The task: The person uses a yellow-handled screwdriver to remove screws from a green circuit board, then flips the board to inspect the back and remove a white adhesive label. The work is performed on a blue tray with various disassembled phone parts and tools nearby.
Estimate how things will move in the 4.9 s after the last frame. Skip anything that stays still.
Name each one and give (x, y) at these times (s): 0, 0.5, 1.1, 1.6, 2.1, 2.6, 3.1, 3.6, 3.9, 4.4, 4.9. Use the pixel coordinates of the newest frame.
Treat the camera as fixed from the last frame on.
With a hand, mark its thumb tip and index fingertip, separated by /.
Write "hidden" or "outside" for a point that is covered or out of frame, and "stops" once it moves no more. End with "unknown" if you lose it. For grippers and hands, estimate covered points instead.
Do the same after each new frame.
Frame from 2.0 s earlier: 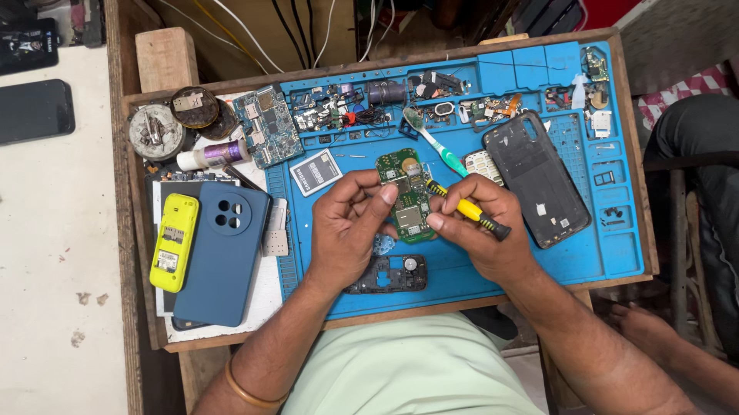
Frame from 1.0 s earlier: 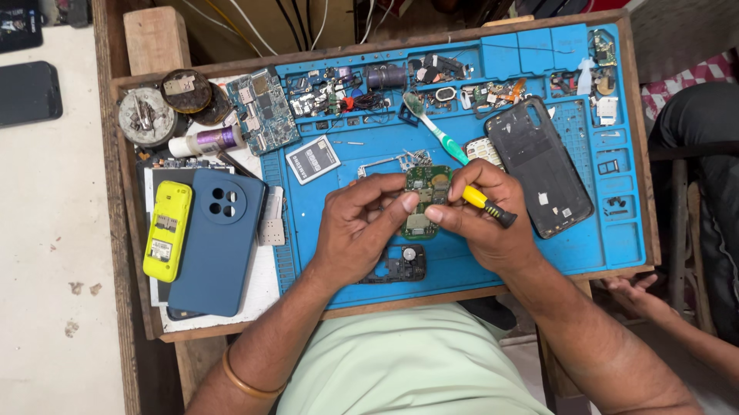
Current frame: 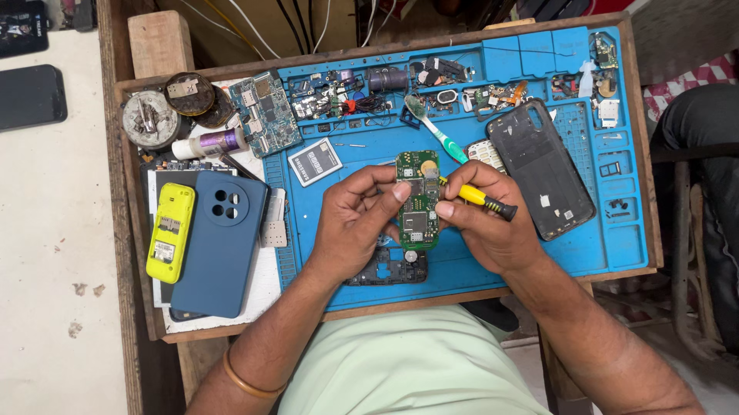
green circuit board: (418, 199) (417, 196) (432, 227) (425, 233) (411, 192) (426, 186) (427, 184) (419, 177) (410, 168) (399, 164) (406, 172)
yellow-handled screwdriver: (470, 194) (471, 192) (479, 188) (480, 189) (476, 189) (484, 185) (484, 186) (478, 189) (473, 191) (475, 197) (455, 210)
left hand: (401, 191)/(410, 177) (399, 188)/(408, 174) (428, 228)/(430, 216) (425, 221)/(429, 217) (394, 184)/(402, 170) (401, 192)/(411, 163) (406, 200)/(411, 164) (398, 193)/(402, 161) (390, 186)/(392, 155) (381, 179)/(382, 148) (387, 186)/(388, 154)
right hand: (445, 208)/(451, 195) (445, 209)/(453, 196) (452, 206)/(473, 193) (454, 203)/(470, 192) (448, 208)/(462, 195) (454, 196)/(472, 187) (453, 197)/(470, 188) (449, 203)/(463, 190) (443, 207)/(457, 196) (438, 206)/(457, 202) (423, 214)/(439, 219)

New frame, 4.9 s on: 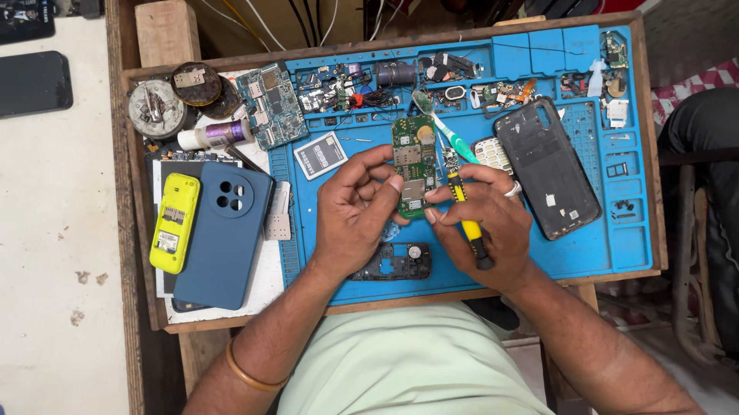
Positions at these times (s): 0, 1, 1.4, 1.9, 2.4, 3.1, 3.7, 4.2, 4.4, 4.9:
green circuit board: (416, 167) (418, 176) (413, 175) (419, 178) (412, 173) (418, 176) (392, 151) (399, 151) (402, 150) (405, 147)
yellow-handled screwdriver: (464, 207) (458, 215) (456, 218) (457, 217) (468, 207) (465, 215) (472, 216) (461, 223) (457, 219) (457, 215)
left hand: (396, 181)/(397, 149) (401, 183)/(404, 160) (397, 178)/(400, 157) (402, 183)/(405, 162) (395, 176)/(398, 157) (404, 180)/(403, 157) (376, 161)/(376, 137) (385, 168)/(381, 138) (387, 169)/(384, 139) (390, 172)/(385, 137)
right hand: (431, 211)/(448, 215) (427, 222)/(444, 225) (428, 221)/(443, 228) (428, 223)/(440, 226) (431, 217)/(454, 217) (430, 219)/(450, 222) (450, 235)/(453, 212) (464, 231)/(440, 205) (449, 220)/(446, 201) (450, 213)/(445, 199)

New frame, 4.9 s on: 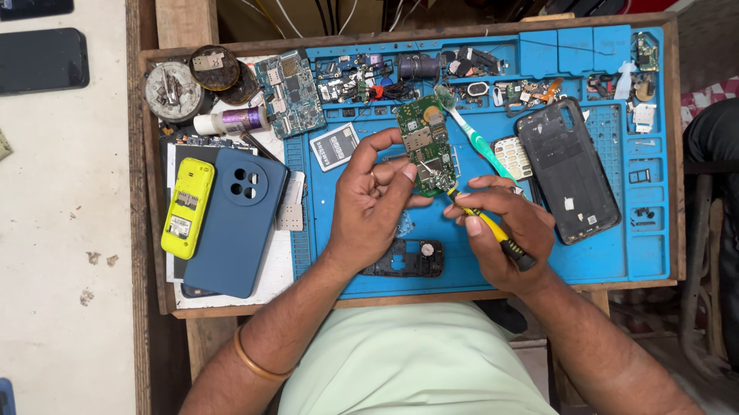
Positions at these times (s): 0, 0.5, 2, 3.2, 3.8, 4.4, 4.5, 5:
green circuit board: (427, 146) (424, 146) (405, 139) (408, 148) (415, 146) (423, 157) stops
yellow-handled screwdriver: (478, 217) (476, 214) (505, 197) (507, 194) (517, 194) (512, 185) (514, 186) (505, 193)
left hand: (411, 170)/(408, 136) (411, 170)/(406, 136) (391, 158)/(388, 129) (391, 154)/(398, 131) (397, 158)/(399, 132) (410, 168)/(408, 137) stops
right hand: (471, 215)/(466, 200) (470, 216)/(463, 201) (489, 199)/(494, 177) (502, 199)/(504, 172) (511, 195)/(508, 175) (507, 186)/(498, 173) (510, 185)/(502, 167) (497, 199)/(491, 174)

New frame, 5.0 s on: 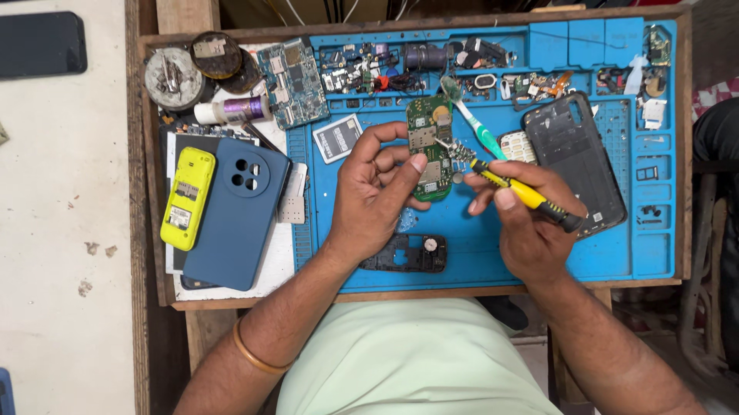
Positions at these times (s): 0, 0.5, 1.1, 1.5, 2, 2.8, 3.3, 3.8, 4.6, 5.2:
green circuit board: (431, 149) (416, 141) (388, 123) (386, 124) (389, 125) (392, 124) (386, 123) (390, 122) (412, 148) (368, 257)
yellow-handled screwdriver: (514, 188) (515, 186) (511, 196) (508, 199) (507, 196) (498, 205) (499, 204) (502, 201) (507, 207) (466, 287)
left hand: (419, 162)/(415, 133) (406, 153)/(399, 124) (380, 136)/(368, 109) (376, 134)/(366, 114) (379, 137)/(365, 114) (385, 138)/(370, 112) (383, 143)/(362, 112) (388, 147)/(368, 117) (401, 169)/(393, 140) (363, 260)/(364, 244)
right hand: (506, 194)/(500, 168) (510, 196)/(506, 163) (503, 196)/(494, 180) (501, 199)/(493, 183) (497, 198)/(490, 182) (489, 204)/(477, 190) (487, 206)/(478, 189) (487, 199)/(481, 184) (497, 206)/(487, 196) (457, 289)/(444, 281)

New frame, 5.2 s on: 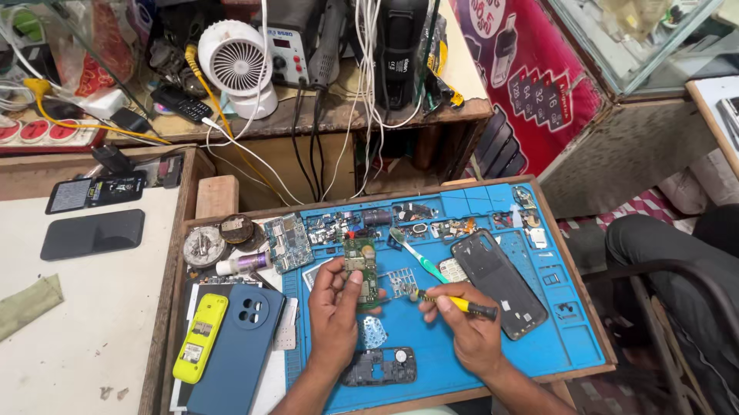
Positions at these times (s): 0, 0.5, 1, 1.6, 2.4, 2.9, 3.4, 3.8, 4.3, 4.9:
green circuit board: (361, 273) (363, 278) (387, 197) (393, 176) (400, 177) (401, 182) (401, 185) stops
yellow-handled screwdriver: (453, 302) (436, 303) (460, 251) (470, 241) (474, 232) (471, 238) (474, 232) (473, 239) stops
left hand: (356, 276)/(357, 261) (359, 274)/(363, 266) (386, 204)/(387, 185) (392, 187)/(390, 165) (398, 193)/(399, 162) (401, 193)/(399, 169) (405, 197)/(400, 176) (404, 196)/(396, 180) stops
right hand: (444, 304)/(432, 297) (427, 306)/(416, 291) (447, 253)/(441, 234) (459, 241)/(455, 219) (462, 234)/(461, 212) (460, 235)/(458, 214) (461, 233)/(457, 210) (462, 238)/(460, 217) (454, 238)/(455, 217) (458, 236)/(455, 213)

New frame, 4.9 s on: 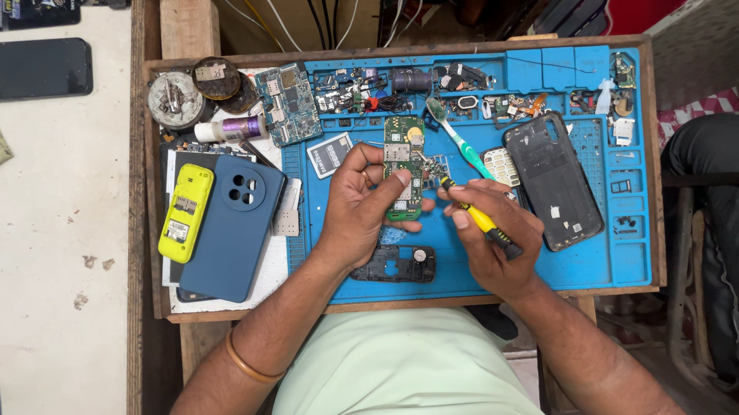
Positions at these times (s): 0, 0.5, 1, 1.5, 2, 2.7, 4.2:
yellow-handled screwdriver: (471, 212) (466, 214) (475, 207) (498, 205) (504, 204) (493, 208) (492, 204)
left hand: (405, 173)/(401, 161) (406, 173)/(398, 163) (404, 173)/(398, 161) (407, 177)/(400, 166) (408, 174)/(406, 172) stops
right hand: (460, 212)/(456, 189) (454, 214)/(453, 191) (461, 211)/(459, 188) (487, 208)/(483, 184) (496, 204)/(490, 183) (482, 210)/(476, 190) (478, 207)/(473, 187)

